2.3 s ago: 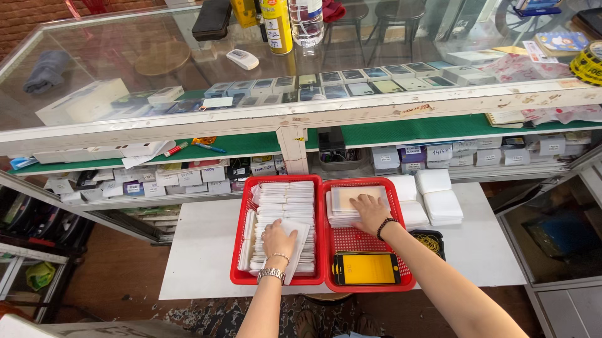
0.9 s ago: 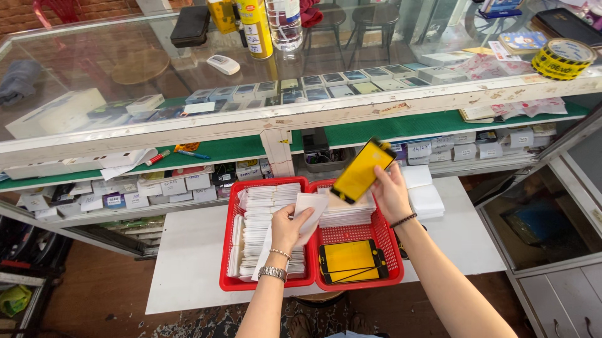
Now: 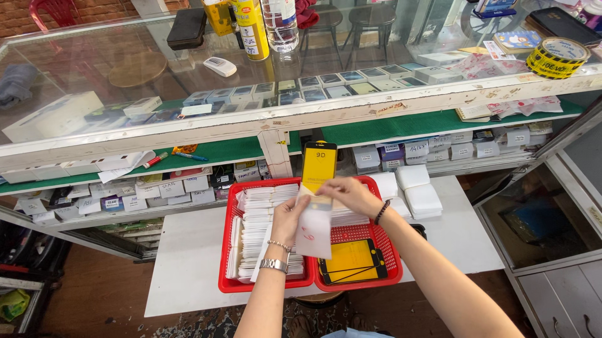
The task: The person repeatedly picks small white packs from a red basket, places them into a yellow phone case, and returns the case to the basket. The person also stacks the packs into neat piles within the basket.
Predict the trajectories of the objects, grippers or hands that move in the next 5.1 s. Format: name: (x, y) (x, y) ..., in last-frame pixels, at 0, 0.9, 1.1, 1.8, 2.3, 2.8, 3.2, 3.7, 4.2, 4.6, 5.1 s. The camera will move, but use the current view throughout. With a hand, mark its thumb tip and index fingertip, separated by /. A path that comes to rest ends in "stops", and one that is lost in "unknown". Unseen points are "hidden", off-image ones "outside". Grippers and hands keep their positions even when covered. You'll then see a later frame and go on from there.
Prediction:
white paper sleeve: (314, 225) (331, 190) (340, 199) (345, 199) (345, 199) (345, 199) (345, 199) (345, 199) hidden hidden hidden
white paper sleeve: hidden (284, 247) (281, 252) (294, 251) (311, 217) (310, 227) (310, 232) (320, 209) (343, 200) (340, 200) (336, 198)
yellow and black screen protector: (318, 176) (331, 191) (340, 200) (345, 199) (345, 199) (345, 199) (345, 199) (345, 199) hidden hidden hidden
yellow and black screen protector: (349, 256) (349, 256) (349, 256) (356, 254) (340, 168) (335, 171) (327, 183) (320, 208) (343, 200) (340, 200) (336, 198)
left hand: (308, 199)/(314, 200) (298, 206)/(294, 205) (283, 233)/(264, 224) (293, 226)/(293, 229) (317, 214)/(316, 210) (314, 210)/(315, 211) (315, 206)/(318, 209) (305, 191)/(303, 185) (320, 211)/(318, 208) (330, 220)/(328, 220) (335, 234)/(331, 232)
right hand: (325, 189)/(321, 184) (342, 203)/(327, 188) (341, 217)/(334, 197) (347, 249)/(349, 239) (354, 169)/(353, 154) (349, 172)/(349, 158) (338, 181)/(341, 150) (324, 219)/(322, 185) (337, 223)/(333, 198) (344, 262)/(341, 247) (354, 222)/(347, 196)

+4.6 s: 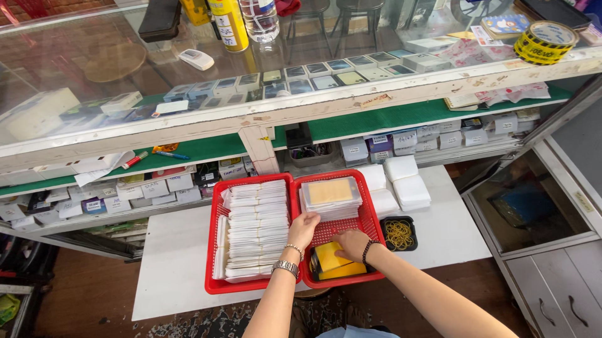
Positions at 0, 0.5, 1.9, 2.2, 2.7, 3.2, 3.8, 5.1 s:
left hand: (320, 214)/(319, 213) (326, 228)/(322, 226) (301, 208)/(308, 203) (294, 206)/(307, 213) (294, 200)/(309, 203) (306, 207)/(314, 205) (302, 204)/(306, 203) (297, 205)/(306, 207)
right hand: (336, 254)/(332, 240) (344, 215)/(336, 189) (325, 218)/(321, 199) (347, 207)/(337, 187) (343, 213)/(333, 187) (329, 216)/(323, 199) (324, 222)/(319, 211) (336, 214)/(330, 201)

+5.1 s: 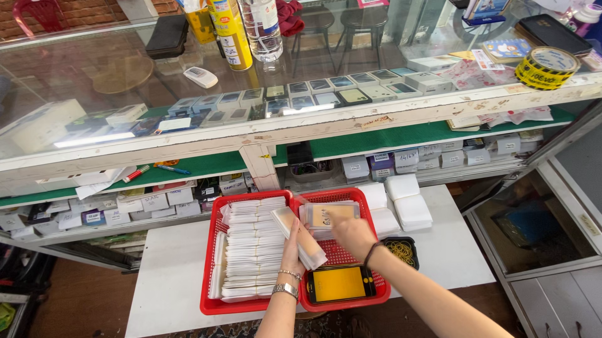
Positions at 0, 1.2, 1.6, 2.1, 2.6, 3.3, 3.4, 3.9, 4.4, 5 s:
bundle of sleeved screen protectors: (299, 238) (295, 237) (300, 230) (292, 238) (316, 231) (320, 204) (318, 207) (335, 203) (340, 226) (347, 220)
yellow rubber band: hidden hidden hidden hidden hidden hidden hidden hidden (390, 246) (367, 213)
left hand: (297, 220)/(306, 222) (293, 223)/(300, 222) (301, 217)/(307, 217) (289, 220)/(298, 221) (316, 223)/(323, 215) (321, 213)/(306, 190) (323, 214)/(310, 194) (331, 195)/(335, 193) (338, 217)/(336, 218) (344, 212)/(350, 212)
right hand: (336, 230)/(330, 217) (348, 227)/(337, 210) (313, 238)/(309, 227) (345, 223)/(336, 210) (325, 224)/(326, 209) (330, 214)/(337, 187) (326, 214)/(330, 190) (365, 198)/(359, 197) (389, 241)/(393, 241) (365, 219)/(367, 219)

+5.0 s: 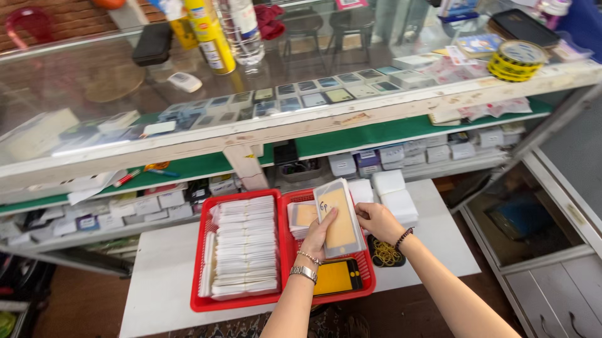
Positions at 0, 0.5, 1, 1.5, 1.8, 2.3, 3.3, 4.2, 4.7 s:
bundle of sleeved screen protectors: (338, 218) (308, 236) (291, 235) (264, 223) (257, 213) (255, 216) (244, 216) stops
yellow rubber band: (357, 210) (327, 206) (293, 229) (266, 222) (259, 213) (257, 216) hidden hidden hidden
left hand: (334, 210)/(341, 210) (317, 231)/(311, 217) (289, 225)/(285, 223) (257, 224)/(258, 223) (246, 220)/(236, 224) (263, 230)/(250, 217) (286, 227)/(290, 220) (288, 234)/(294, 227) (291, 227)/(300, 225)
right hand: (355, 216)/(358, 216) (342, 166)/(319, 187) (305, 206)/(305, 208) (289, 211)/(291, 200) (281, 206)/(288, 190) (281, 213)/(281, 199) (330, 228)/(321, 206) (332, 222)/(323, 207) (317, 234)/(315, 214)

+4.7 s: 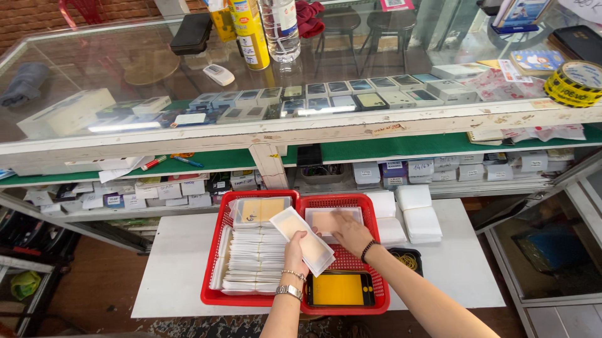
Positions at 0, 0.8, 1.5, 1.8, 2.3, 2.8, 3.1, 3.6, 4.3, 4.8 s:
bundle of sleeved screen protectors: (303, 240) (296, 235) (301, 237) (294, 242) (306, 235) (306, 231) (304, 232) (290, 240) (295, 240) (301, 237)
left hand: (305, 228)/(314, 226) (298, 225)/(307, 223) (306, 225)/(311, 223) (297, 230)/(302, 228) (305, 217)/(311, 218) (303, 214)/(312, 213) (294, 213)/(311, 213) (287, 224)/(299, 225) (294, 225)/(303, 225) (300, 219)/(307, 220)
right hand: (331, 238)/(331, 217) (342, 227)/(337, 206) (334, 231)/(331, 215) (350, 227)/(339, 210) (339, 225)/(334, 216) (320, 238)/(317, 223) (340, 216)/(332, 196) (351, 228)/(341, 208) (346, 230)/(341, 210) (324, 237)/(316, 226)

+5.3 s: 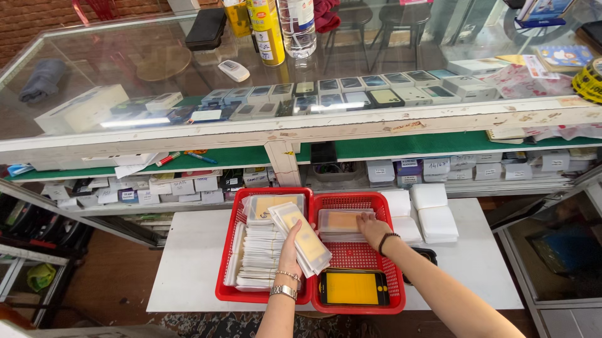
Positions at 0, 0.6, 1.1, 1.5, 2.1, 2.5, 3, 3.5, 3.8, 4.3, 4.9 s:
bundle of sleeved screen protectors: (300, 238) (319, 233) (314, 233) (330, 227) (345, 205) (343, 210) (367, 208) (361, 224) (367, 230) (367, 215) (325, 242)
yellow rubber band: hidden hidden hidden hidden hidden hidden hidden (409, 256) (407, 244) (412, 210) (326, 225)
left hand: (300, 222)/(309, 223) (315, 212)/(325, 214) (305, 215)/(321, 216) (329, 219)/(324, 211) (339, 215)/(326, 190) (340, 218)/(329, 208) (358, 201)/(362, 198) (355, 215)/(361, 216) (362, 220)/(367, 220) (359, 208)/(369, 206) (330, 232)/(326, 220)
right hand: (365, 229)/(357, 215) (356, 220)/(348, 207) (332, 231)/(331, 217) (338, 221)/(333, 220) (354, 214)/(363, 191) (350, 216)/(352, 207) (401, 215)/(397, 214) (408, 251)/(412, 250) (409, 233)/(408, 236) (423, 201)/(421, 194) (332, 223)/(325, 217)

